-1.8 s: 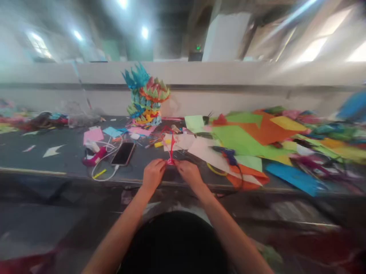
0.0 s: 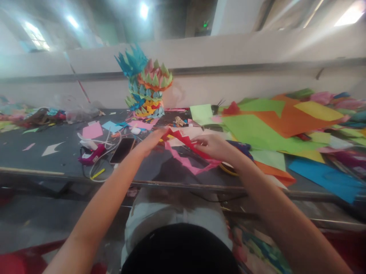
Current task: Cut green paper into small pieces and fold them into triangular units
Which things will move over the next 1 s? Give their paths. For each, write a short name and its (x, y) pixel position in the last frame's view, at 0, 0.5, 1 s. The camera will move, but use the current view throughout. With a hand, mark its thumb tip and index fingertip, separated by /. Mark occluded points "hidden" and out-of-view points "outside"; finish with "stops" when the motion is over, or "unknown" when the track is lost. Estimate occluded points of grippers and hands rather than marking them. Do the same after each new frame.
red and pink paper ring: (190, 152) (206, 164) (182, 157)
left hand: (167, 127)/(170, 134) (164, 135)/(163, 143) (165, 147)/(164, 144)

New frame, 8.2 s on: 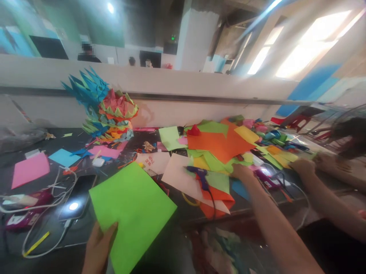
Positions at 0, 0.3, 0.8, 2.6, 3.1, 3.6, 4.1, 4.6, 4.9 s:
green paper sheet: (132, 213) (142, 206) (146, 192) (134, 255) (145, 197) (145, 191) (148, 185) stops
green paper sheet: (220, 163) (220, 165) (227, 155) (191, 252) (157, 191) (159, 188) (160, 184) stops
left hand: (117, 221)/(112, 214) (133, 216)/(132, 220) (136, 195)/(136, 199) outside/(81, 246) (103, 210)/(104, 202) (113, 206)/(111, 194) (116, 201)/(114, 191) (116, 201)/(114, 194) (113, 201)/(113, 195)
right hand: (228, 170)/(231, 167) (228, 165)/(231, 163) (247, 139)/(245, 137) (184, 253)/(186, 249) (178, 196)/(180, 193) (170, 196)/(174, 196) (168, 193)/(171, 189) (165, 195)/(167, 191) (165, 195)/(167, 191)

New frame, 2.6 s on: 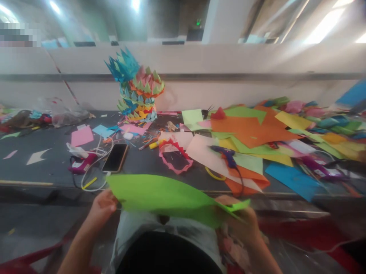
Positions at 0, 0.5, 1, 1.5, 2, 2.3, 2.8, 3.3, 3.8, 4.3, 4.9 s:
green paper sheet: (166, 198) (174, 159) (173, 157) (176, 151) (174, 149) (174, 150) (175, 149) (164, 153) (163, 153) (165, 160) (161, 155)
green paper sheet: (220, 210) (182, 156) (183, 156) (183, 152) (180, 150) (180, 150) (180, 151) (164, 150) (162, 149) (163, 157) (158, 152)
left hand: (118, 208)/(121, 189) (138, 165)/(137, 161) (145, 165)/(142, 157) (147, 161)/(145, 155) (147, 161)/(145, 157) (145, 160)/(144, 158) (147, 163)/(147, 160) (160, 171)/(163, 170) (157, 164)/(160, 163) (159, 164)/(161, 161) (162, 165)/(161, 163)
right hand: (213, 210)/(214, 208) (207, 162)/(208, 161) (197, 165)/(200, 167) (195, 161)/(198, 160) (192, 162)/(193, 161) (192, 162)/(193, 161) (191, 165)/(192, 165) (168, 180)/(165, 160) (173, 167)/(181, 149) (178, 161)/(180, 151) (166, 179)/(170, 165)

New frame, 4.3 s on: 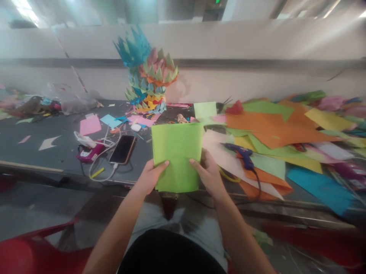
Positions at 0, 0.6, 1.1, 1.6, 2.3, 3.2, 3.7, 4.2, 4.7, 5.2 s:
green paper sheet: (177, 157) (172, 151) (175, 155) (180, 163) (179, 169) (177, 171) (178, 172) (179, 175) (182, 173) (184, 169)
green paper sheet: (178, 155) (172, 149) (175, 153) (180, 161) (179, 168) (177, 168) (178, 171) (179, 173) (182, 171) (184, 166)
left hand: (170, 160)/(171, 157) (173, 162)/(172, 160) (176, 167)/(172, 165) (173, 170)/(169, 169) (182, 182)/(177, 172) (180, 179)/(176, 177) (181, 183)/(177, 179) (179, 182)/(176, 179) (178, 181)/(173, 179) (181, 184)/(180, 178)
right hand: (191, 159)/(194, 148) (177, 177)/(182, 163) (195, 179)/(189, 179) (305, 202)/(303, 193) (204, 181)/(199, 174) (206, 180)/(202, 176) (201, 184)/(199, 184) (210, 182)/(208, 185) (241, 186)/(234, 199) (231, 186)/(237, 178)

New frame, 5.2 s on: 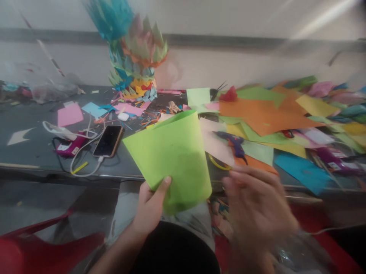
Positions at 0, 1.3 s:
green paper sheet: (173, 160) (168, 169)
green paper sheet: (173, 157) (166, 165)
left hand: (169, 176)/(169, 169) (173, 182)/(179, 178)
right hand: (222, 176)/(228, 168) (196, 166)/(190, 163)

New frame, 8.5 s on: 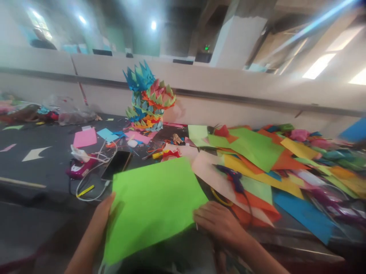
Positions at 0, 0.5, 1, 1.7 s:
green paper sheet: (153, 204) (151, 210) (147, 197) (182, 177)
right hand: (199, 222)/(191, 219) (225, 250)/(221, 254) unknown

